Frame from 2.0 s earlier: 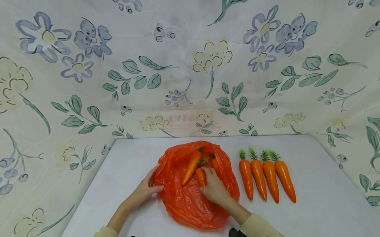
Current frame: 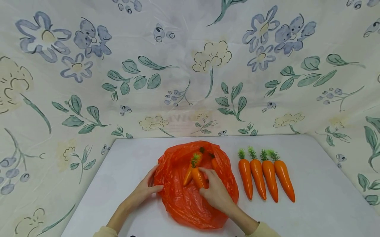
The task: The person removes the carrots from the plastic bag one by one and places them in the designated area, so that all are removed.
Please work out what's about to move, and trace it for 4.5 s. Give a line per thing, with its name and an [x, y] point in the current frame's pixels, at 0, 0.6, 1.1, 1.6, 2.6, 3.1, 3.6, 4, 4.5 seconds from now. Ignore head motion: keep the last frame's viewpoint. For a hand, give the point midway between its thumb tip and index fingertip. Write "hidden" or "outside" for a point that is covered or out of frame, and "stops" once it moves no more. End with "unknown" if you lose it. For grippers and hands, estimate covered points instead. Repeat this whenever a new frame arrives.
orange toy carrot: [200, 180] [200, 180] [204, 178] [209, 175] [215, 170] [226, 165] [235, 163] [242, 163] [253, 165]
right hand: [190, 178] [192, 177] [195, 175] [200, 171] [207, 165] [217, 160] [228, 158] [234, 159] [245, 160]

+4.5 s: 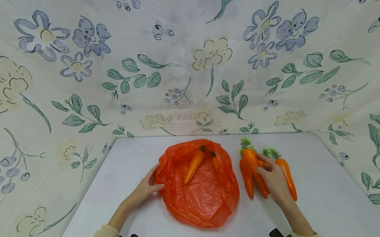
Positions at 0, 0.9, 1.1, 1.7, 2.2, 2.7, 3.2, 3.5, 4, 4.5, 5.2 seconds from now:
orange toy carrot: [254, 164] [272, 164] [277, 165] [291, 167] [299, 170] [296, 173] stops
right hand: [246, 159] [263, 160] [269, 161] [284, 163] [291, 166] [289, 170] [289, 169] [289, 169] [290, 168] [288, 165] [268, 162]

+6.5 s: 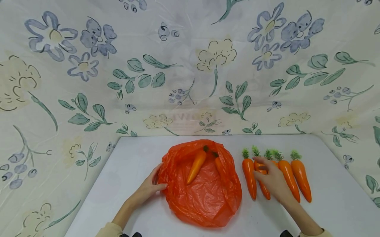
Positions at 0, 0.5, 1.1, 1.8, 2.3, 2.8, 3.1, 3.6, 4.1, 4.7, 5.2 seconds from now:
light orange toy carrot: [197, 165] [197, 165] [197, 165] [197, 165] [197, 165] [197, 165] [196, 165] [194, 168] [194, 172] [196, 175] [200, 175]
right hand: [242, 165] [227, 166] [212, 168] [200, 165] [197, 159] [194, 158] [191, 156] [187, 159] [183, 163] [182, 166] [185, 165]

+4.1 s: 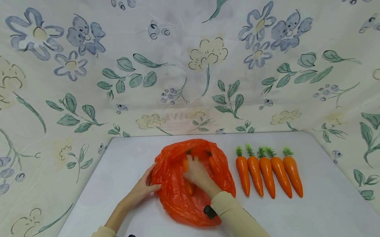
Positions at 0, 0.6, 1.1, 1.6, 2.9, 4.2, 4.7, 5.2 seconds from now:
light orange toy carrot: [188, 171] [190, 175] [194, 174] [192, 176] [198, 173] [225, 167] [244, 159] [260, 158]
right hand: [176, 163] [176, 166] [179, 165] [177, 167] [184, 165] [212, 156] [231, 148] [248, 147]

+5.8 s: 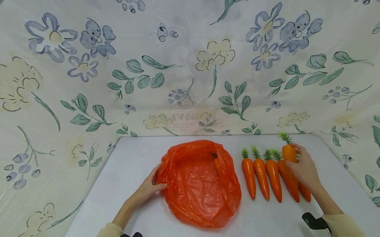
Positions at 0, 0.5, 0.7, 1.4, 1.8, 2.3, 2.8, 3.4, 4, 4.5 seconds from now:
light orange toy carrot: [292, 163] [306, 167] [310, 168] [315, 174] [313, 176] stops
right hand: [278, 152] [293, 158] [297, 159] [302, 163] [299, 166] [301, 165] [298, 157] [276, 148] [252, 146] [227, 150]

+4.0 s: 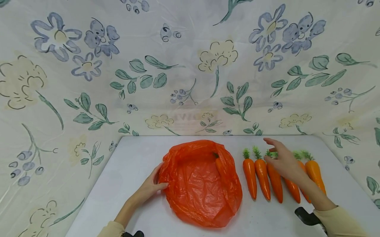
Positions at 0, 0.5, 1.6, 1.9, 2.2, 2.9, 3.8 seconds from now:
right hand: [253, 147] [228, 150] [197, 168] [205, 166] stops

